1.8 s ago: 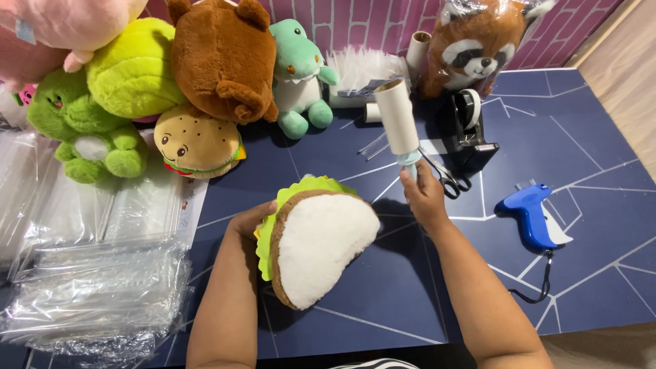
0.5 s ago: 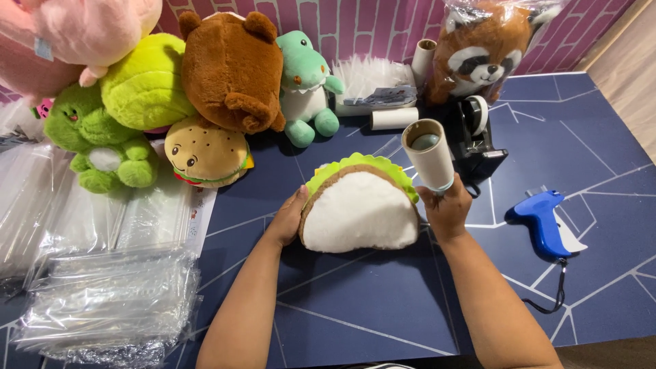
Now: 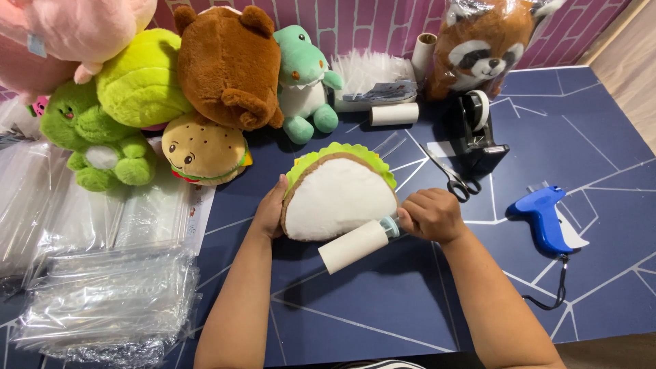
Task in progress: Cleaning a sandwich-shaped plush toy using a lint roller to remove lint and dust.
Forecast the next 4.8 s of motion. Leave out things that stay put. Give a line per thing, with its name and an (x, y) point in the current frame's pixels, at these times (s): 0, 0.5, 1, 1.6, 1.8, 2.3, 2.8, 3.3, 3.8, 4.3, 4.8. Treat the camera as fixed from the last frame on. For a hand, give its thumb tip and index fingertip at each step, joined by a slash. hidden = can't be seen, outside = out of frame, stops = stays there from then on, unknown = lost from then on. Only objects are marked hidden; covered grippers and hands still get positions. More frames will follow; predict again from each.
taco-shaped sandwich plush toy: (338, 195) (348, 201) (351, 207) (326, 184) (330, 188) (335, 198) (330, 191) (335, 194) (336, 193) (343, 195) (350, 202)
lint roller with light blue handle: (363, 242) (366, 212) (371, 177) (374, 223) (373, 220) (384, 178) (386, 222) (386, 192) (373, 212) (348, 237) (353, 203)
left hand: (284, 175)/(302, 176) (297, 177)/(317, 182) (299, 180)/(319, 186) (269, 173)/(284, 171) (275, 174)/(290, 173) (286, 175)/(302, 175) (272, 176)/(289, 174) (279, 176)/(296, 176) (280, 177)/(296, 177) (290, 179)/(308, 182) (293, 180)/(312, 184)
right hand: (398, 208)/(410, 216) (414, 190)/(421, 203) (425, 176)/(429, 193) (416, 188)/(430, 205) (411, 185)/(428, 203) (434, 170)/(435, 194) (419, 183)/(433, 202) (426, 174)/(435, 195) (424, 185)/(428, 204) (391, 209)/(403, 214) (404, 188)/(413, 201)

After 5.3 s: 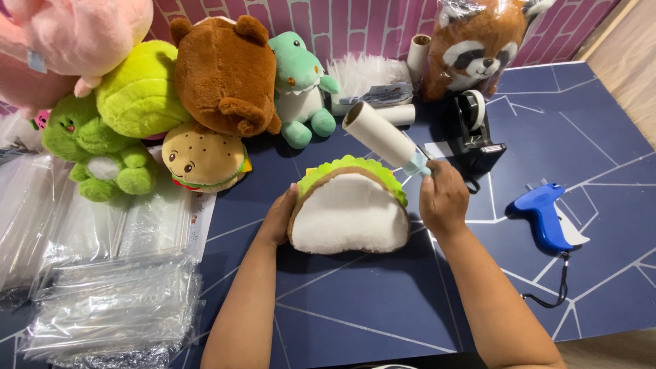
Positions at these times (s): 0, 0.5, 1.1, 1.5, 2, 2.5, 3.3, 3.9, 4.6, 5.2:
lint roller with light blue handle: (390, 142) (339, 240) (337, 187) (334, 223) (324, 215) (380, 143) (418, 168) (425, 199) (371, 232) (344, 238)
right hand: (429, 174)/(428, 168) (381, 227)/(378, 216) (387, 196)/(382, 184) (392, 218)/(390, 202) (376, 216)/(373, 202) (420, 180)/(417, 166) (453, 159)/(439, 181) (473, 175)/(476, 189) (423, 205)/(419, 215) (381, 216)/(389, 218)

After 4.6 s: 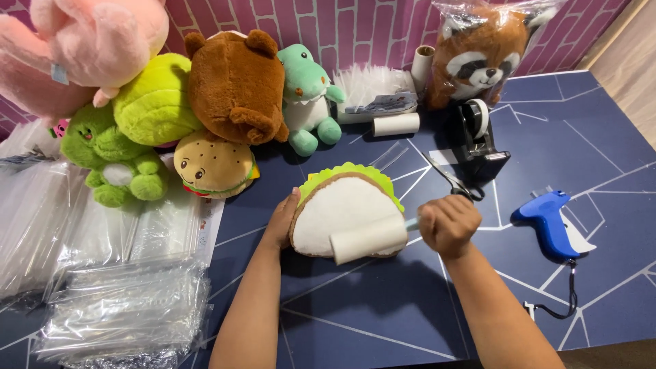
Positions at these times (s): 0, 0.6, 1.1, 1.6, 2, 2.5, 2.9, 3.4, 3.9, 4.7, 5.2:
taco-shaped sandwich plush toy: (347, 212) (359, 213) (364, 220) (349, 207) (352, 207) (355, 214) (344, 221) (350, 227) (332, 204) (335, 215) (334, 214)
lint roller with light blue handle: (376, 237) (349, 242) (374, 175) (381, 247) (375, 209) (392, 170) (401, 235) (387, 201) (415, 186) (395, 178) (380, 217)
left hand: (299, 187)/(313, 193) (311, 190)/(330, 199) (313, 195)/(329, 197) (297, 187)/(314, 189) (297, 189)/(315, 190) (302, 190)/(318, 193) (297, 190)/(312, 183) (313, 205)/(318, 202) (290, 188)/(293, 186) (283, 197)/(292, 192) (285, 189)/(303, 189)
right hand: (427, 210)/(423, 220) (385, 220)/(393, 223) (418, 179)/(424, 189) (423, 198)/(432, 220) (428, 184)/(432, 211) (438, 171)/(436, 195) (429, 189)/(426, 210) (433, 178)/(436, 206) (445, 174)/(436, 199) (430, 175)/(428, 202) (409, 187)/(417, 210)

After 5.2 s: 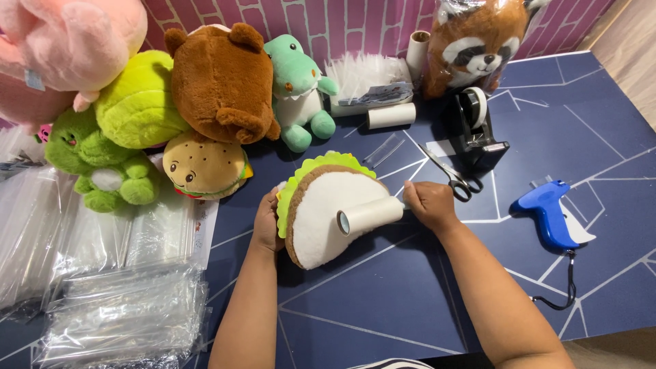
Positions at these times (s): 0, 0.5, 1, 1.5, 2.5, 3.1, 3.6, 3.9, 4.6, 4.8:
lint roller with light blue handle: (377, 213) (384, 176) (401, 226) (392, 225) (400, 186) (379, 238) (389, 233) (395, 223) (399, 232) (387, 238)
left hand: (278, 188)/(298, 187) (302, 213)/(299, 188) (294, 209)/(292, 176) (299, 205)/(293, 172) (303, 194)/(303, 191) (302, 197)/(298, 193) (292, 188)/(289, 194) stops
right hand: (406, 182)/(414, 204) (419, 169)/(419, 196) (417, 183)/(432, 203) (414, 180)/(430, 202) (430, 168)/(427, 184) (394, 197)/(391, 198) (402, 184)/(405, 204) (412, 176)/(407, 197) (423, 184)/(435, 209) (411, 191)/(428, 212)

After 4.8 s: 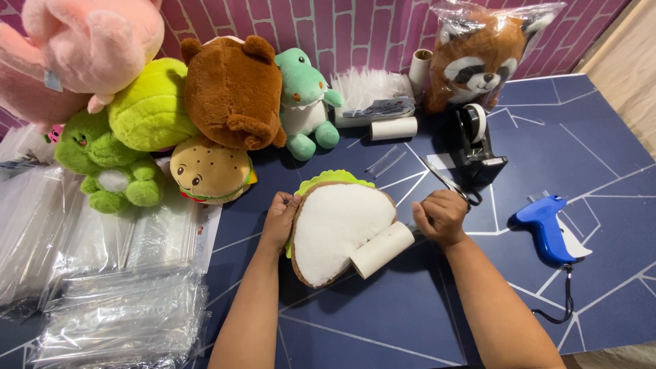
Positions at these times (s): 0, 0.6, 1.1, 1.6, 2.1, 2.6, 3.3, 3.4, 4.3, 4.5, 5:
taco-shaped sandwich plush toy: (338, 228) (347, 244) (343, 240) (346, 242) (342, 238) (344, 237) (341, 241) (342, 244) (343, 239) (341, 238) (348, 243)
lint roller with light blue handle: (388, 246) (389, 200) (376, 278) (356, 242) (338, 276) (346, 298) (320, 260) (321, 244) (373, 266) (371, 263) (361, 208)
left hand: (296, 195)/(292, 201) (312, 203)/(306, 205) (310, 201)/(304, 205) (311, 203)/(306, 204) (314, 201)/(307, 204) (313, 201)/(307, 203) (314, 201)/(309, 204) (316, 204)/(311, 207) (311, 202)/(305, 205) (309, 200)/(303, 203) (315, 203)/(310, 207)
right hand: (413, 200)/(429, 221) (430, 180)/(429, 204) (402, 226)/(409, 238) (398, 205)/(407, 229) (373, 231)/(384, 244) (378, 249)/(388, 256) (365, 225)/(376, 236) (369, 217)/(379, 229) (404, 208)/(423, 230) (404, 201)/(420, 227) (406, 186)/(414, 213)

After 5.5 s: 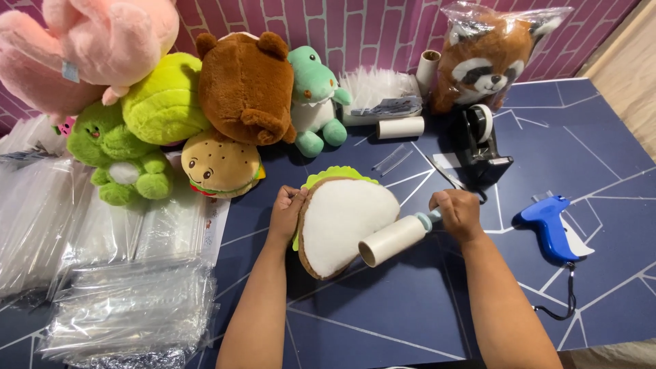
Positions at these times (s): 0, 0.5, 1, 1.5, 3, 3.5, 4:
taco-shaped sandwich plush toy: (343, 220) (348, 221) (352, 239) (345, 221) (350, 231) (346, 232) (355, 238)
lint roller with light blue handle: (401, 237) (390, 203) (389, 181) (392, 200) (381, 268) (365, 266) (361, 217)
left hand: (302, 188)/(297, 194) (308, 191)/(303, 197) (317, 196)/(311, 199) (301, 188)/(296, 195) (311, 193)/(305, 197) (314, 195)/(309, 198) (323, 196)/(316, 201)
right hand: (440, 190)/(432, 211) (429, 182)/(429, 207) (438, 175)/(433, 198) (439, 177)/(423, 198) (421, 216)/(417, 227) (409, 214)/(410, 229) (409, 188)/(417, 217)

